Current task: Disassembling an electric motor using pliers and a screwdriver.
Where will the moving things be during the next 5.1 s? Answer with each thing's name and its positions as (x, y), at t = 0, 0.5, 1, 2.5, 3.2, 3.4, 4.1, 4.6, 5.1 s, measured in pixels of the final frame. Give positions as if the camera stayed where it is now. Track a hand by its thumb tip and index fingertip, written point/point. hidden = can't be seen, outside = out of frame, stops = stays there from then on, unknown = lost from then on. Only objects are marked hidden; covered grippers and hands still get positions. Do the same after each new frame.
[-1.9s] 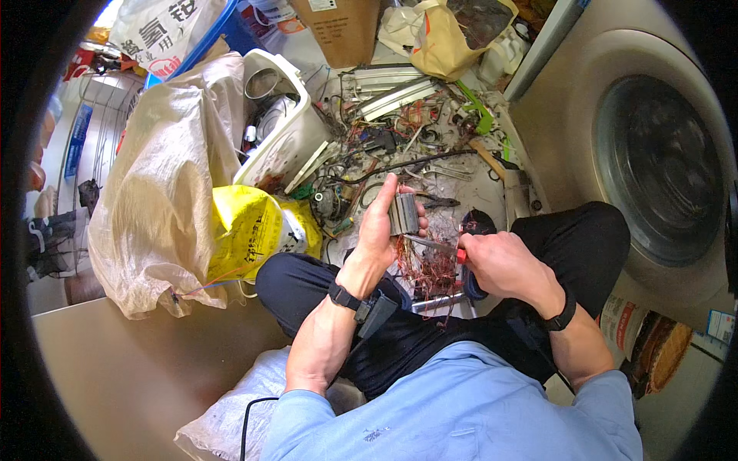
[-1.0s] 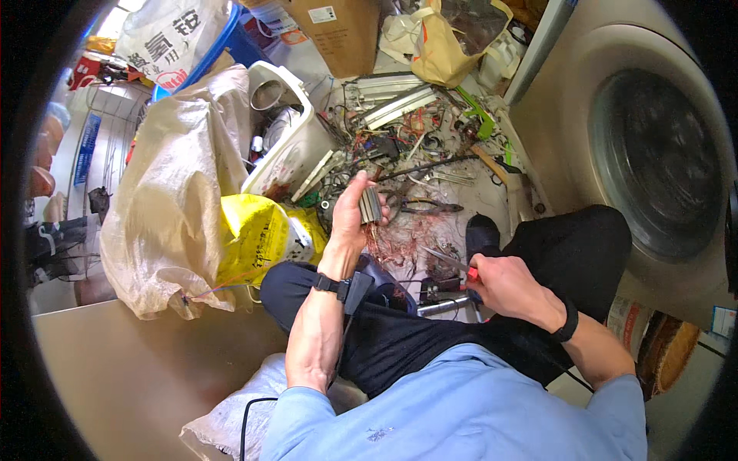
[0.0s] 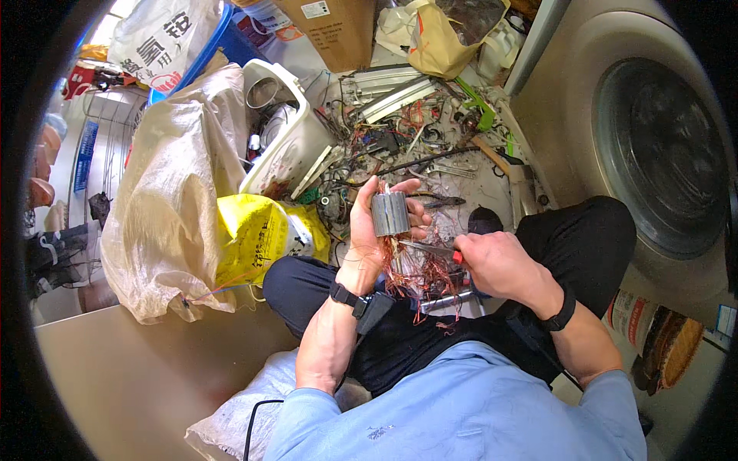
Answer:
gray ribbed motor core with copper windings: (390, 213) (399, 216) (380, 205) (376, 209) (408, 225) (386, 208) (398, 219) (402, 225) (415, 221)
red-handled needle-nose pliers: (451, 255) (452, 257) (451, 277) (454, 259) (448, 261) (450, 277) (448, 260) (448, 259) (453, 261)
left hand: (369, 176)/(418, 182) (380, 176)/(423, 185) (360, 172)/(384, 182) (356, 174)/(380, 188) (412, 193)/(414, 202) (380, 175)/(388, 188) (379, 179)/(414, 196) (385, 183)/(416, 202) (420, 188)/(422, 197)
right hand: (467, 260)/(469, 252) (469, 264)/(471, 257) (458, 285)/(464, 278) (469, 272)/(468, 266) (462, 276)/(466, 266) (459, 287)/(467, 279) (470, 271)/(464, 262) (465, 270)/(461, 257) (457, 283)/(469, 271)

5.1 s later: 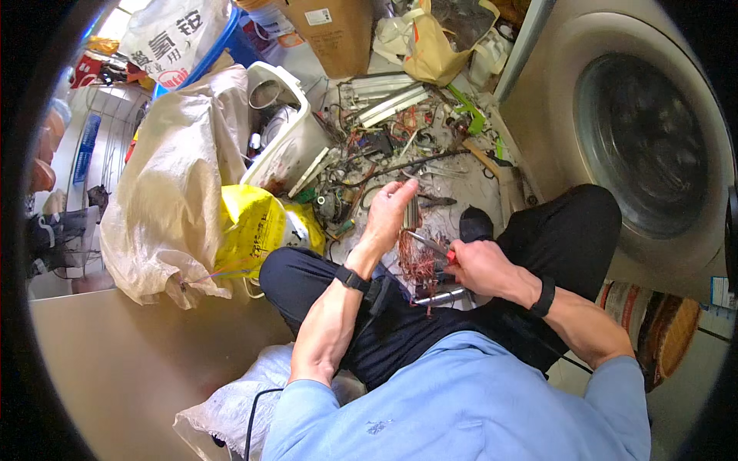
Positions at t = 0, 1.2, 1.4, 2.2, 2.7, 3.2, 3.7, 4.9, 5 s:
gray ribbed motor core with copper windings: (408, 212) (403, 216) (406, 216) (412, 204) (419, 202) (360, 189) (397, 203) (385, 200) (387, 203)
red-handled needle-nose pliers: (445, 251) (446, 254) (448, 254) (444, 249) (452, 248) (451, 270) (452, 250) stops
left hand: (413, 181)/(415, 190) (413, 189)/(407, 196) (411, 188)/(407, 193) (433, 196)/(423, 192) (438, 193)/(429, 193) (388, 168)/(383, 171) (396, 169)/(404, 179) (382, 168)/(391, 176) (383, 170)/(395, 178)

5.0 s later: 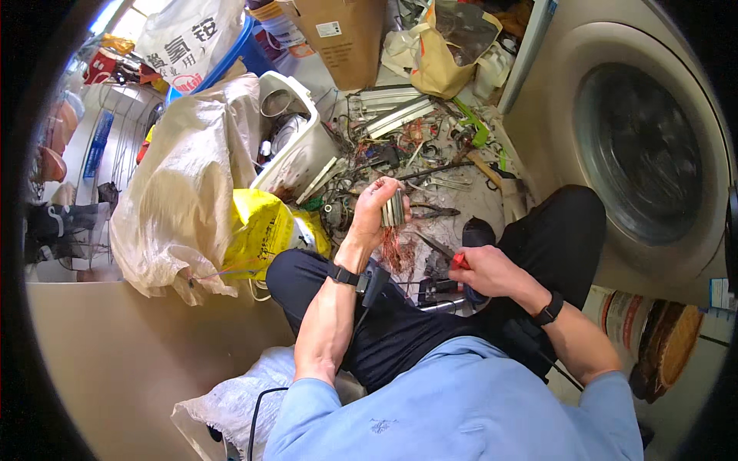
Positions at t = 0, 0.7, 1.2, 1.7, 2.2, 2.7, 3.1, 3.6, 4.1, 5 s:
gray ribbed motor core with copper windings: (392, 209) (414, 224) (390, 204) (409, 221) (406, 216) (405, 206) (394, 202) (386, 196) (395, 207) (413, 219)
red-handled needle-nose pliers: (453, 257) (442, 265) (463, 268) (447, 266) (451, 271) (464, 268) (464, 263) (485, 263) (454, 248) (454, 252)
left hand: (389, 177)/(400, 186) (426, 198)/(429, 204) (388, 175)/(393, 183) (422, 200)/(423, 204) (418, 194)/(415, 197) (410, 181)/(407, 186) (402, 174)/(401, 181) (392, 169)/(392, 173) (405, 184)/(402, 190) (432, 202)/(425, 206)
right hand: (454, 275)/(459, 270) (441, 287)/(451, 288) (462, 287)/(468, 282) (451, 284)/(454, 279) (449, 286)/(457, 278) (459, 283)/(467, 277) (465, 287)/(465, 284) (492, 288)/(484, 284) (462, 267)/(460, 269) (464, 270)/(465, 266)

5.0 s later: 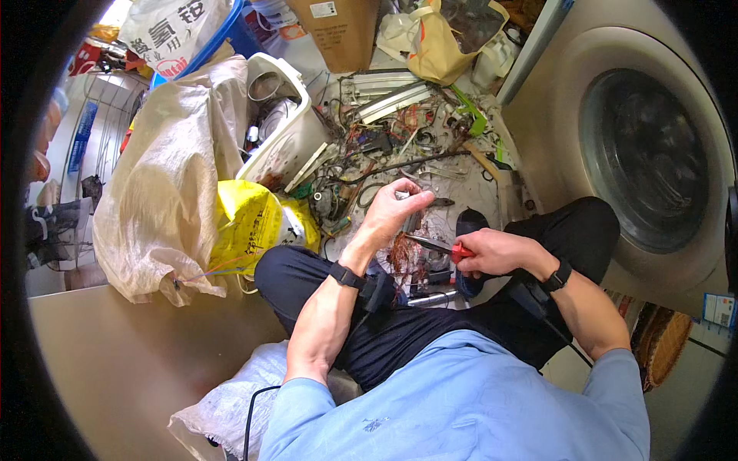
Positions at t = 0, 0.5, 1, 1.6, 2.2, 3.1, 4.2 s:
gray ribbed motor core with copper windings: (409, 214) (384, 195) (398, 206) (414, 226) (427, 221) (386, 196) (413, 209)
red-handled needle-nose pliers: (452, 250) (466, 277) (468, 266) (457, 264) (455, 267) (468, 271) (458, 264)
left hand: (430, 197)/(422, 201) (398, 173)/(394, 179) (408, 180)/(409, 183) (435, 205)/(433, 208) (445, 201)/(440, 208) (367, 158)/(395, 174) (425, 181)/(421, 186)
right hand: (462, 269)/(463, 264) (461, 296)/(469, 295) (469, 285)/(472, 281) (465, 285)/(461, 278) (451, 286)/(460, 282) (467, 288)/(471, 282) (455, 279)/(465, 276)

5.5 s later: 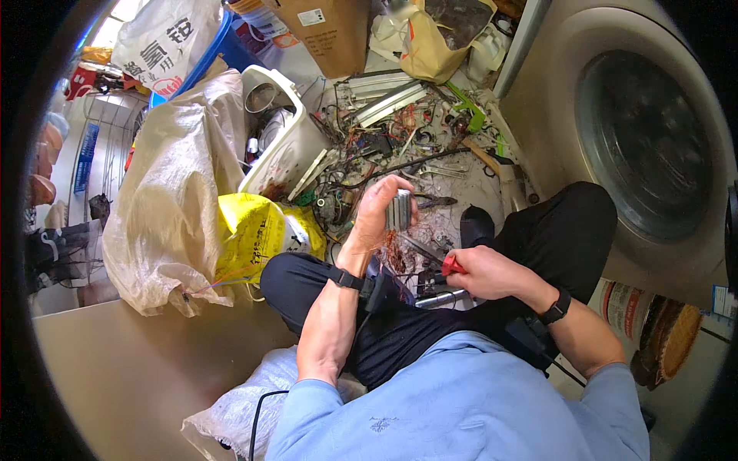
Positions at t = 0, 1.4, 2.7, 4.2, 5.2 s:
gray ribbed motor core with copper windings: (398, 211) (383, 201) (403, 209) (392, 206) (372, 198)
red-handled needle-nose pliers: (444, 263) (450, 263) (447, 250) (443, 251) (449, 244)
left hand: (387, 178)/(409, 189) (352, 160)/(394, 177) (381, 169)/(408, 184) (383, 172)/(397, 183) (354, 164)/(374, 175)
right hand: (450, 279)/(454, 271) (450, 283)/(456, 279) (464, 261)/(465, 257) (465, 263)/(464, 256) (468, 257)/(467, 250)

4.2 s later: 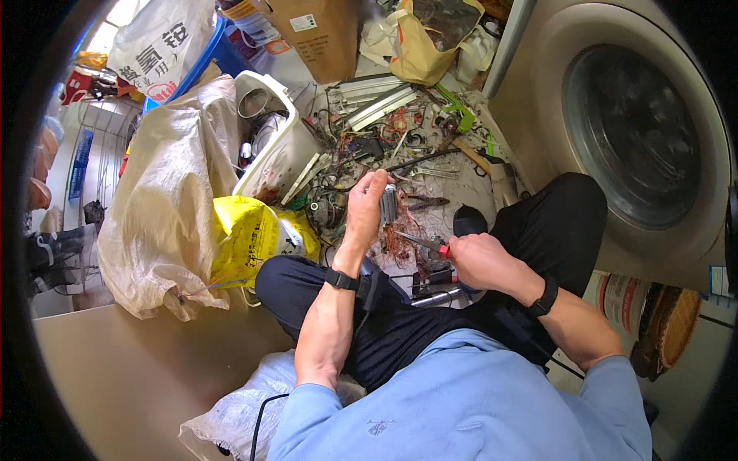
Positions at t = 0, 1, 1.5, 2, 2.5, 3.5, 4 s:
gray ribbed motor core with copper windings: (387, 204) (368, 196) (391, 203) (369, 191) (391, 203) (393, 215) (398, 208)
red-handled needle-nose pliers: (439, 248) (444, 240) (436, 241) (443, 240) (437, 248) (484, 226) (450, 242)
left hand: (378, 171)/(392, 182) (350, 162)/(369, 174) (388, 170)/(397, 180) (349, 156)/(369, 167) (387, 171)/(396, 181) (408, 188)/(404, 199) (409, 185)/(402, 189)
right hand: (462, 259)/(460, 252) (464, 253)/(463, 246) (455, 253)/(455, 247) (456, 253)/(459, 248) (452, 260)/(455, 254) (501, 242)/(500, 238) (463, 253)/(466, 247)

